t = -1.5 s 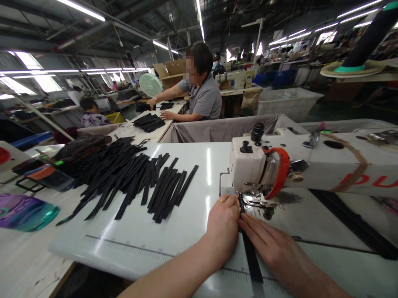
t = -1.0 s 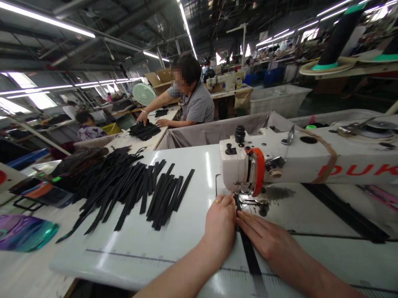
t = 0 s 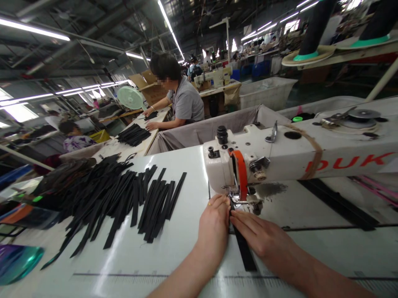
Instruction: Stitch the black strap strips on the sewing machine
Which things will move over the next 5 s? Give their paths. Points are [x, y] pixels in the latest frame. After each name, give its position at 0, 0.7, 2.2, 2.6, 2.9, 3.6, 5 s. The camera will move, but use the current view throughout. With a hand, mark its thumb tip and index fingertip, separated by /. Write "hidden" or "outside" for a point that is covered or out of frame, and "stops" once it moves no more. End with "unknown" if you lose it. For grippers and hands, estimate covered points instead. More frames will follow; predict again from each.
black strap strip: [239, 233] [238, 228] [230, 201] [227, 201] [219, 195] [243, 239] [235, 224]
left hand: [230, 204]/[237, 207] [230, 207]/[236, 208] [229, 205]/[236, 207] [223, 200]/[229, 203] [212, 194]/[216, 192] [230, 215]/[233, 208] [230, 207]/[234, 207]
right hand: [251, 230]/[230, 218] [248, 222]/[231, 216] [249, 220]/[230, 210] [250, 220]/[234, 214] [253, 220]/[236, 216] [240, 235]/[234, 221] [247, 252]/[232, 220]

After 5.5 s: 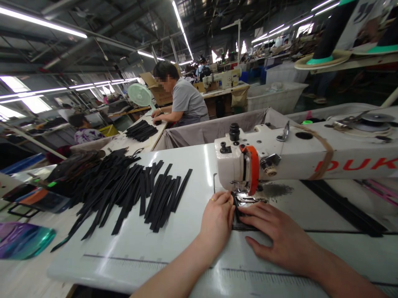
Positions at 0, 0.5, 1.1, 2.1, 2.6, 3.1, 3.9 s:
black strap strip: [236, 207] [235, 197] [234, 195] [234, 196] hidden hidden [228, 216]
right hand: [249, 234]/[239, 220] [246, 226]/[237, 209] [247, 226]/[237, 209] [246, 225]/[236, 209] [249, 225]/[239, 213] [248, 223]/[238, 217] [258, 249]/[255, 230]

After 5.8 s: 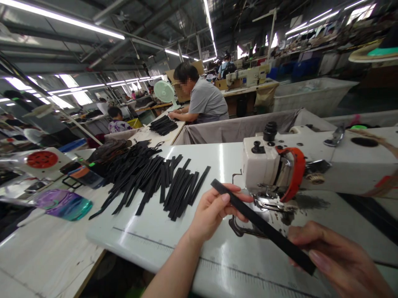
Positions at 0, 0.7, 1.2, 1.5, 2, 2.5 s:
black strap strip: [258, 223] [259, 229] [250, 220] [250, 219] [237, 207] [211, 186]
left hand: [230, 194]/[239, 192] [234, 194]/[237, 199] [239, 192]/[236, 191] [236, 189]/[241, 193] [238, 199]/[239, 200] [202, 185]/[207, 180]
right hand: [303, 240]/[295, 245] [293, 266]/[280, 242] [270, 240]/[266, 262] [269, 243]/[262, 259] [268, 240]/[254, 232] [268, 237]/[257, 232]

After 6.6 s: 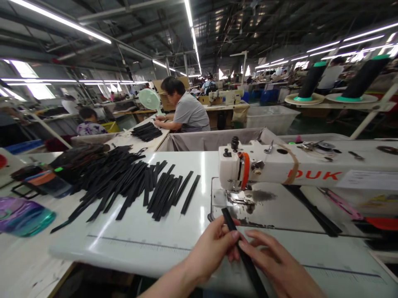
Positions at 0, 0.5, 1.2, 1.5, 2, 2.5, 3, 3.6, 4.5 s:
black strap strip: [244, 252] [234, 235] [234, 235] [234, 234] [233, 229] [234, 228] [233, 225] [230, 207] [229, 199]
left hand: [245, 227]/[240, 223] [227, 209]/[231, 204] [229, 209]/[232, 205] [226, 210]/[233, 207] [226, 209]/[233, 208] [228, 205]/[230, 207] [227, 201]/[231, 205] [227, 202]/[232, 203] [228, 202]/[232, 202]

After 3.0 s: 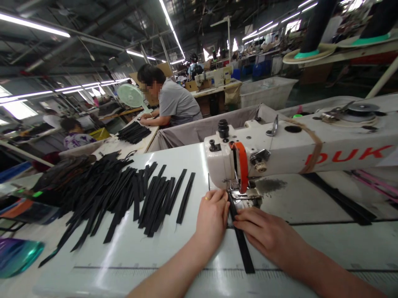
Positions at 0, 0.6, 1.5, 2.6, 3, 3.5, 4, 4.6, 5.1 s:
black strap strip: [239, 230] [233, 208] [230, 198] [214, 184] [234, 227] [235, 226] [236, 224] [233, 209] [231, 197]
left hand: [228, 201]/[233, 204] [228, 202]/[234, 202] [228, 202]/[234, 200] [208, 184]/[211, 180] [229, 212]/[228, 202] [229, 209]/[233, 206] [229, 207]/[232, 204] stops
right hand: [245, 226]/[232, 225] [246, 227]/[235, 227] [243, 216]/[230, 207] [251, 215]/[236, 211] [244, 256]/[232, 224] [249, 260]/[234, 222] [249, 252]/[233, 220] [247, 238]/[238, 229] [243, 220]/[232, 205]

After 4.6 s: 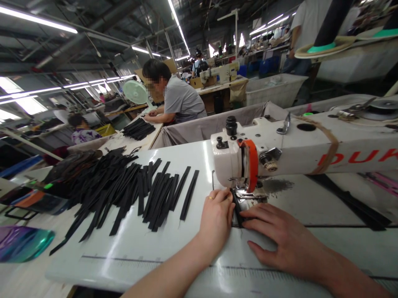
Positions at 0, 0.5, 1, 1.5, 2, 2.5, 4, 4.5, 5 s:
black strap strip: [237, 208] [235, 196] [236, 195] [236, 196] hidden hidden [188, 179] stops
black strap strip: hidden hidden hidden hidden hidden hidden [242, 237] [241, 228] [242, 223]
left hand: [232, 203]/[237, 203] [233, 203]/[238, 201] [233, 204]/[238, 200] [234, 204]/[239, 202] [235, 204]/[239, 201] [232, 196]/[230, 198] [232, 203]/[237, 204] stops
right hand: [251, 238]/[242, 229] [247, 219]/[237, 204] [247, 218]/[236, 203] [247, 218]/[237, 203] [247, 221]/[238, 205] [248, 221]/[240, 209] [252, 229]/[232, 217] [254, 223]/[233, 211] [251, 217]/[232, 209]

